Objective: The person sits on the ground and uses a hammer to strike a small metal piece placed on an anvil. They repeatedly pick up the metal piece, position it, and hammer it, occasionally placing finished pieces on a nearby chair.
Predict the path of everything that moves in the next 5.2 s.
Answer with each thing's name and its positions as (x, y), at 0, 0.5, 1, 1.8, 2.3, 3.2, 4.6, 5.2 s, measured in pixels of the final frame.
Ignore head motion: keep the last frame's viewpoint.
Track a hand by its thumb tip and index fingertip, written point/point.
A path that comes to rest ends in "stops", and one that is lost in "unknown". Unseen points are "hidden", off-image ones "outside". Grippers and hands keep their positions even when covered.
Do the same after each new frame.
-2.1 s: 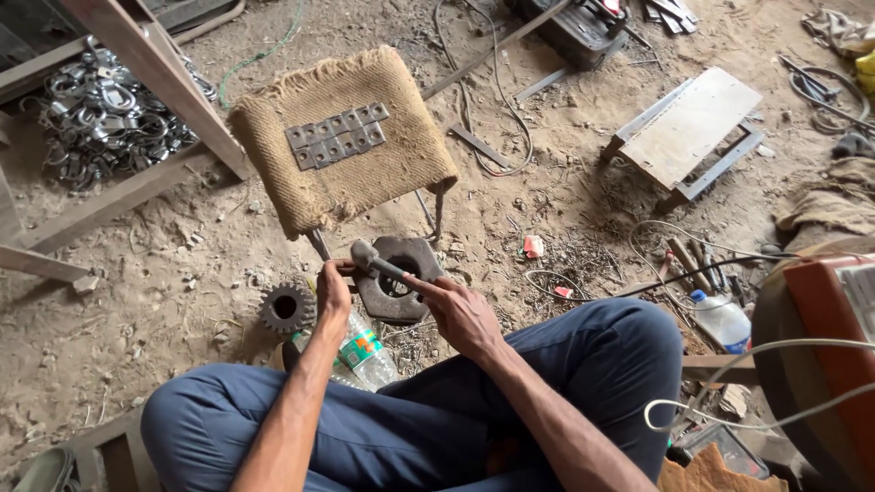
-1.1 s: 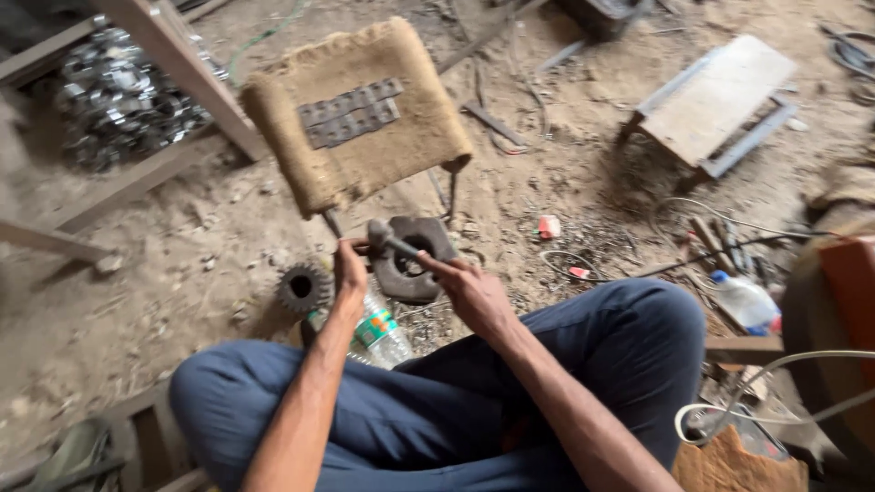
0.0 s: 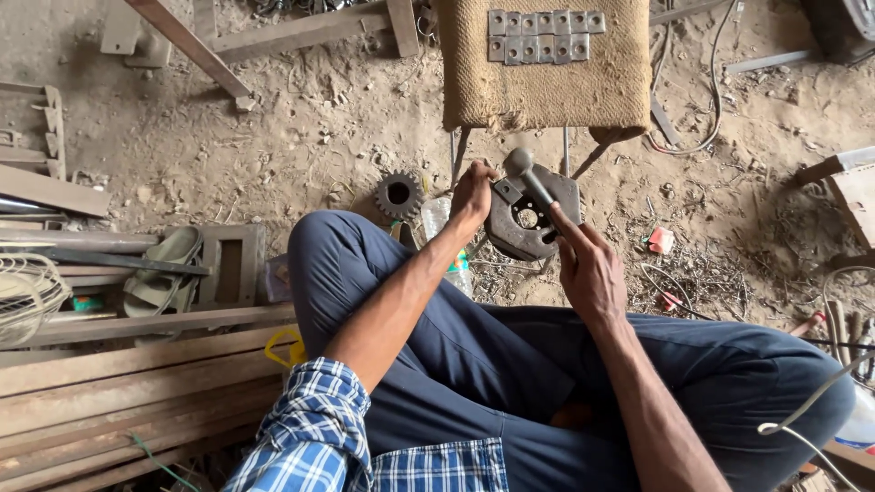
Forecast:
hammer with dark handle: (541, 195) (529, 203) (522, 206) (547, 200) (536, 199) (523, 206) (515, 209) (512, 205)
small metal plate with hole: (506, 191) (496, 186) (492, 185) (484, 185) (493, 189) (470, 188) hidden hidden
left hand: (491, 155)/(490, 164) (480, 155)/(495, 168) (479, 153)/(491, 173) (488, 177)/(482, 166) (490, 177)/(484, 181) (469, 182)/(466, 183) (457, 183)/(457, 184) (455, 184)/(456, 184)
right hand: (563, 241)/(559, 204) (551, 245)/(545, 208) (548, 245)/(536, 213) (565, 241)/(562, 205) (557, 245)/(550, 207) (541, 247)/(532, 209) (529, 247)/(522, 211) (530, 245)/(522, 212)

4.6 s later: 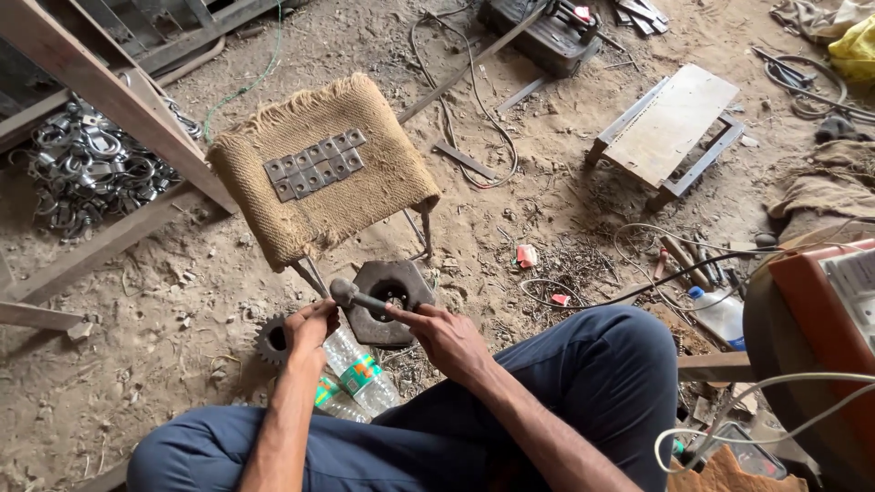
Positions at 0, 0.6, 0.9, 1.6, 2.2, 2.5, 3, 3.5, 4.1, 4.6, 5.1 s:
hammer with dark handle: (379, 305) (373, 304) (377, 301) (389, 302) (392, 298) (394, 292) (419, 309) (436, 309) (444, 305) (448, 307) (452, 313)
small metal plate with hole: hidden hidden hidden hidden (353, 296) (348, 296) (326, 285) (370, 291) (415, 295) (395, 168) (385, 155)
left hand: (332, 300)/(334, 300) (332, 301)/(333, 300) (332, 300)/(334, 298) (350, 288)/(349, 288) (353, 291)/(354, 292) (338, 294)/(342, 293) (335, 284)/(325, 276) (393, 297)/(391, 280) (390, 269)/(397, 268) (400, 291)/(378, 278) (408, 294)/(381, 280)
right hand: (408, 330)/(385, 304) (407, 328)/(385, 304) (410, 328)/(387, 303) (429, 326)/(400, 302) (426, 322)/(402, 296) (420, 318)/(403, 288) (432, 320)/(427, 290) (413, 317)/(400, 288) (435, 303)/(433, 295) (412, 180)/(411, 182) (404, 162)/(402, 166)

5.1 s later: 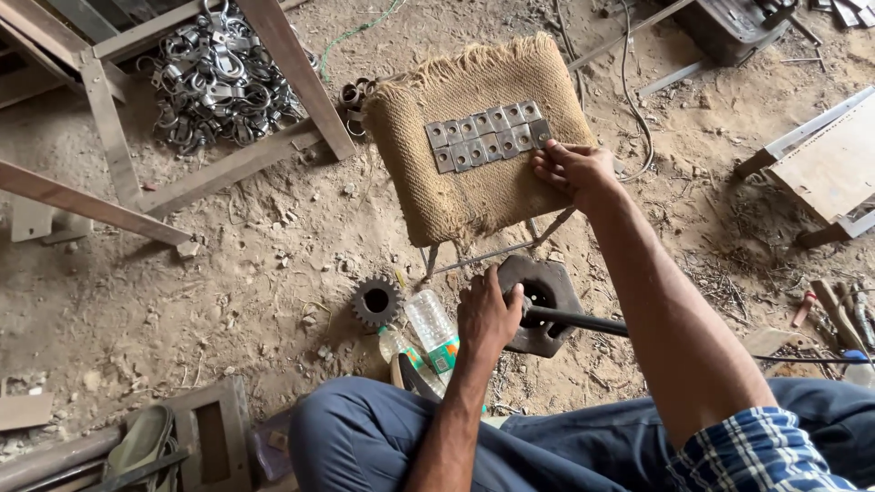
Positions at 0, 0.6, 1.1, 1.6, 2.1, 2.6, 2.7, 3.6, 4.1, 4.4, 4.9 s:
hammer with dark handle: (563, 317) (567, 320) (563, 319) (543, 310) (541, 300) (515, 283) stops
left hand: (519, 286)/(488, 263) (519, 289)/(490, 267) (519, 287)/(488, 265) (480, 265)/(461, 268) (472, 262)/(458, 272) (460, 249)/(440, 257) (459, 250)/(439, 257) (459, 253)/(438, 258) (463, 254)/(439, 253) (461, 256)/(437, 254) (458, 258)/(432, 251)
right hand: (552, 142)/(545, 146) (548, 139)/(546, 149) (548, 138)/(545, 148) (555, 152)/(535, 165) outside outside outside outside outside outside outside

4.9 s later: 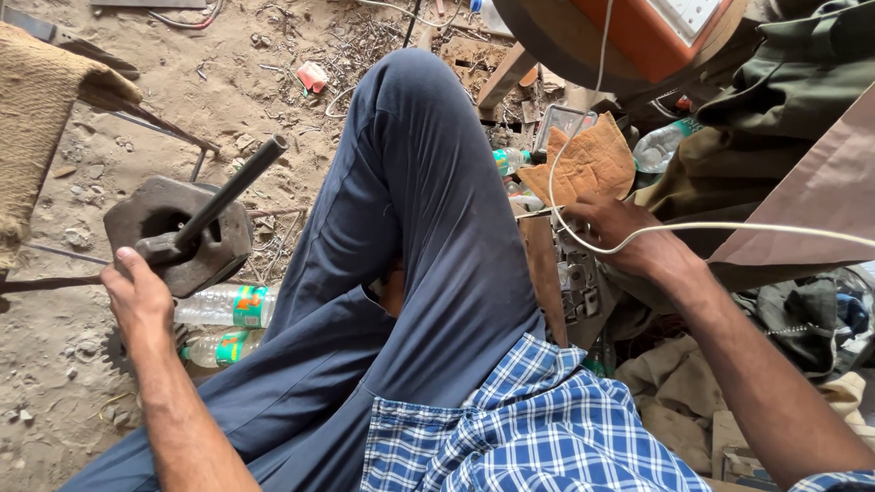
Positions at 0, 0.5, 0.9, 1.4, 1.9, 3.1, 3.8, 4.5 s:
hammer with dark handle: (213, 206) (212, 205) (213, 206) (218, 206) (228, 205) (238, 209) (243, 208) (250, 204)
left hand: (122, 254)/(110, 268) (121, 250)/(111, 263) (124, 251)/(114, 264) (130, 250)/(124, 265) (145, 244)/(131, 258) (149, 252)/(133, 256) (160, 247)/(145, 250) (169, 246)/(148, 249)
right hand: (568, 238)/(565, 221) (567, 276)/(573, 247) (562, 278)/(564, 244) (601, 317)/(600, 310) (270, 312)/(274, 304) (277, 262)/(275, 259) (285, 262)/(282, 260) (292, 261)/(284, 257)

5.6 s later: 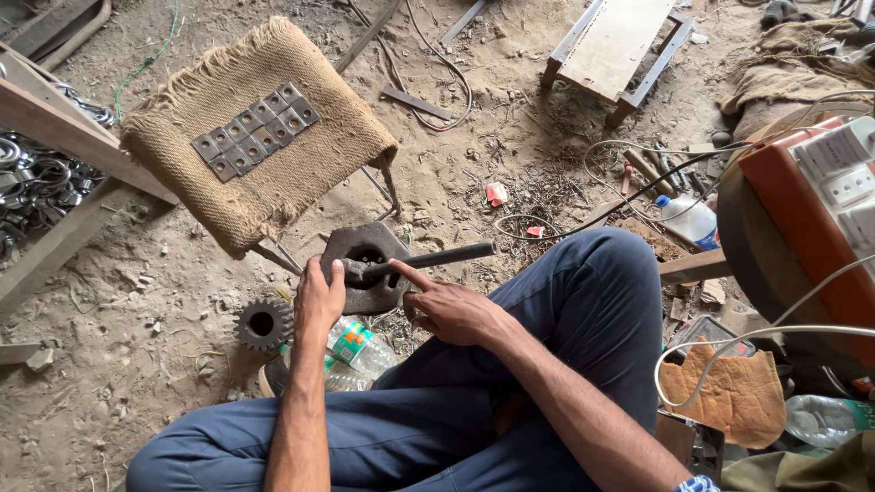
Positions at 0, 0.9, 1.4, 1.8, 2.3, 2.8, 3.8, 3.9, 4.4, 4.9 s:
hammer with dark handle: (410, 264) (410, 263) (411, 263) (414, 264) (408, 267) (417, 255) (433, 277) (436, 286) (421, 320) (416, 332)
left hand: (337, 261)/(319, 254) (336, 261)/(319, 255) (336, 262)/(318, 255) (338, 259)/(321, 254) (340, 251)/(339, 238) (422, 259)/(425, 254) (417, 299)/(381, 246) (419, 306)/(381, 250) (421, 340)/(383, 271) (425, 359)/(389, 284)
right hand: (418, 324)/(418, 316) (418, 325)/(417, 317) (418, 324)/(417, 318) (418, 325)/(419, 318) (418, 270)/(405, 255) (428, 253)/(419, 253) (456, 174)/(451, 173) (469, 198)/(461, 201) (425, 250)/(423, 244) (441, 259)/(448, 268)

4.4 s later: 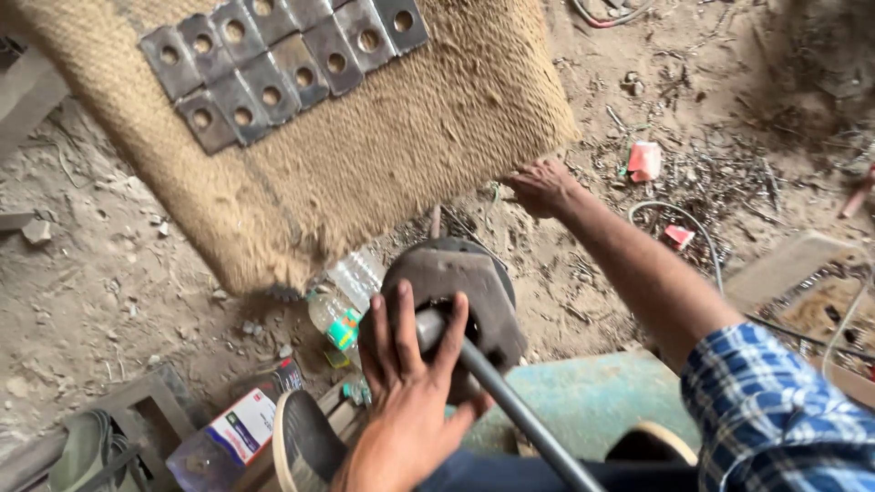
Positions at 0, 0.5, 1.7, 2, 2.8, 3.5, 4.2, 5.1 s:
hammer with dark handle: (499, 391) (485, 391) (504, 305) (513, 294) (526, 274) (507, 282) (519, 327) (500, 290)
small metal plate with hole: hidden hidden hidden (559, 255) (528, 225) (516, 236) (501, 255) (390, 238)
left hand: (489, 402)/(462, 301) (486, 418)/(464, 312) (469, 321)/(459, 234) (442, 250)/(441, 213) (405, 225)/(411, 208) (406, 242)/(410, 225) (468, 285)/(435, 238) (407, 238)/(376, 221)
right hand: (506, 196)/(505, 183) (521, 203)/(526, 218) (568, 177)/(564, 172) (568, 257)/(563, 224) (543, 244)/(576, 199) (520, 245)/(557, 208) (523, 266)/(539, 237) (497, 321)/(492, 269)

